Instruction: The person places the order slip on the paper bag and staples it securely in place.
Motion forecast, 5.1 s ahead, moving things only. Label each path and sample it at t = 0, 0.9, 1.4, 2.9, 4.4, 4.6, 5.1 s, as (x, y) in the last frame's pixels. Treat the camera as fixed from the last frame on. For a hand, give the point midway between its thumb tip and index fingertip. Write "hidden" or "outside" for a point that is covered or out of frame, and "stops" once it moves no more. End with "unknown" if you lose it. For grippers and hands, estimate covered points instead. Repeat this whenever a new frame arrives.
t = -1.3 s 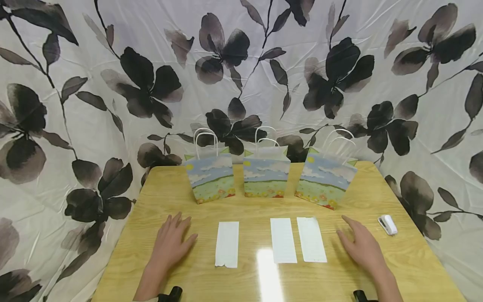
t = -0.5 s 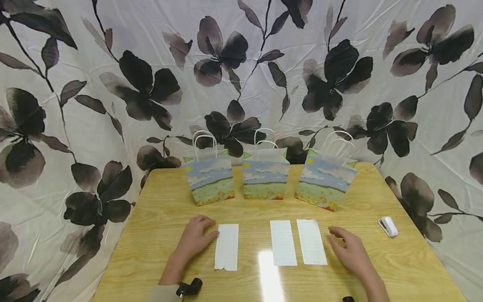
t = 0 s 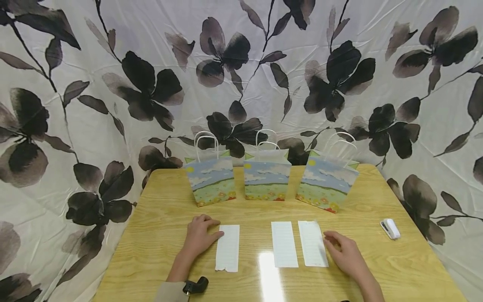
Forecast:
white order slip with torn edge: (228, 247) (227, 245) (221, 242) (216, 221) (209, 172) stops
left hand: (216, 226) (216, 226) (211, 224) (199, 210) (194, 165) (194, 163) (194, 160)
right hand: (314, 234) (312, 236) (311, 236) (306, 233) (285, 233) (283, 233) (279, 232)

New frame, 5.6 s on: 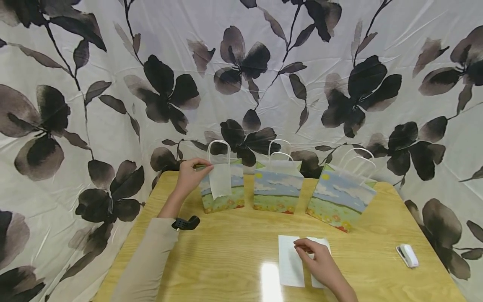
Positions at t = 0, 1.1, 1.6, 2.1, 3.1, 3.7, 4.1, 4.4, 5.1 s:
small white stapler: (408, 256) (408, 256) (408, 256) (405, 253) (401, 245) (370, 233) (335, 224) (317, 221) (291, 210)
right hand: (286, 244) (368, 234) (409, 244) (400, 246) (389, 239) (352, 224) (324, 215) (308, 211) (279, 206)

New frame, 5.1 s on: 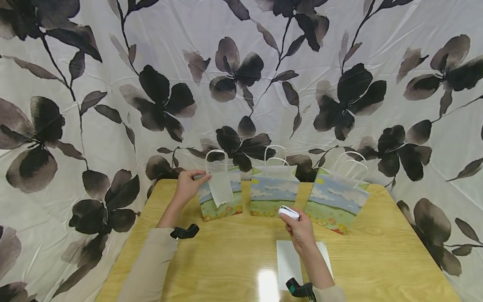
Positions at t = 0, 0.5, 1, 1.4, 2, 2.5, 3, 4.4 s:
small white stapler: (289, 213) (271, 210) (257, 195) (238, 186) (223, 170) (217, 169) stops
right hand: (276, 210) (258, 206) (242, 194) (226, 186) (211, 172) (206, 170) (207, 172) (205, 174)

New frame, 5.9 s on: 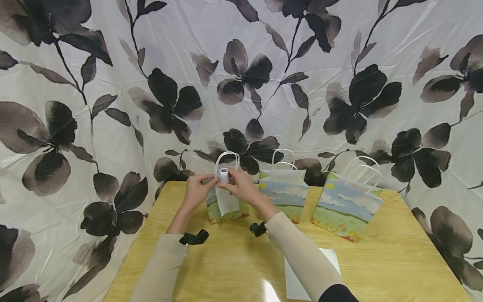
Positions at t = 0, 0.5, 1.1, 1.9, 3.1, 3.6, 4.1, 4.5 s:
small white stapler: (224, 176) (226, 178) (226, 176) (224, 172) (276, 187) (333, 205) (372, 220) (392, 239)
left hand: (213, 177) (214, 178) (214, 178) (212, 175) (217, 178) (213, 177) (200, 184) (199, 199)
right hand: (215, 183) (215, 181) (215, 179) (211, 176) (260, 187) (314, 205) (352, 219) (372, 234)

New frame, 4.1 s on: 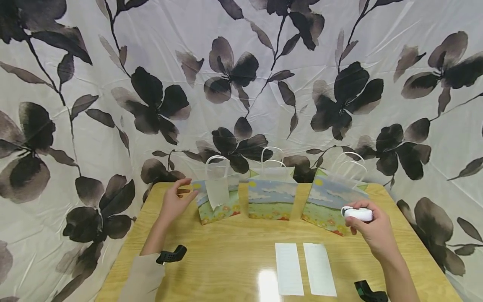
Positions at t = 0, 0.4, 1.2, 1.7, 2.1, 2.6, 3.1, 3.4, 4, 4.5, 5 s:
small white stapler: (358, 214) (377, 232) (385, 252) (379, 251) (379, 253) stops
left hand: (189, 184) (188, 200) (191, 238) (188, 247) (195, 246) (213, 243) (239, 242) (254, 241) (270, 241) stops
right hand: (338, 214) (358, 228) (371, 246) (367, 246) stops

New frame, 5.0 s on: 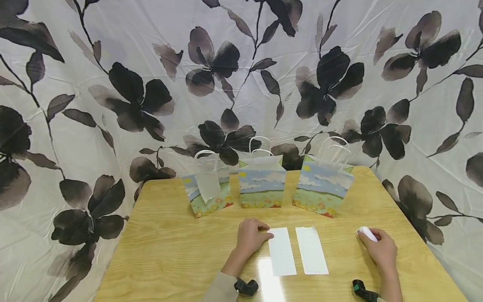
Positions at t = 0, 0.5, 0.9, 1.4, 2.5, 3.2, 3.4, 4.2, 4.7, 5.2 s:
white order slip: (281, 251) (280, 250) (274, 245) (265, 230) (258, 187) (262, 183) stops
small white stapler: (368, 234) (367, 236) (367, 237) (367, 237) (367, 238) (367, 237) (367, 237) (367, 238) (364, 237) (356, 232)
left hand: (264, 231) (262, 231) (256, 228) (251, 214) (248, 178) (249, 171) (248, 170) (248, 168) (252, 169) (252, 170)

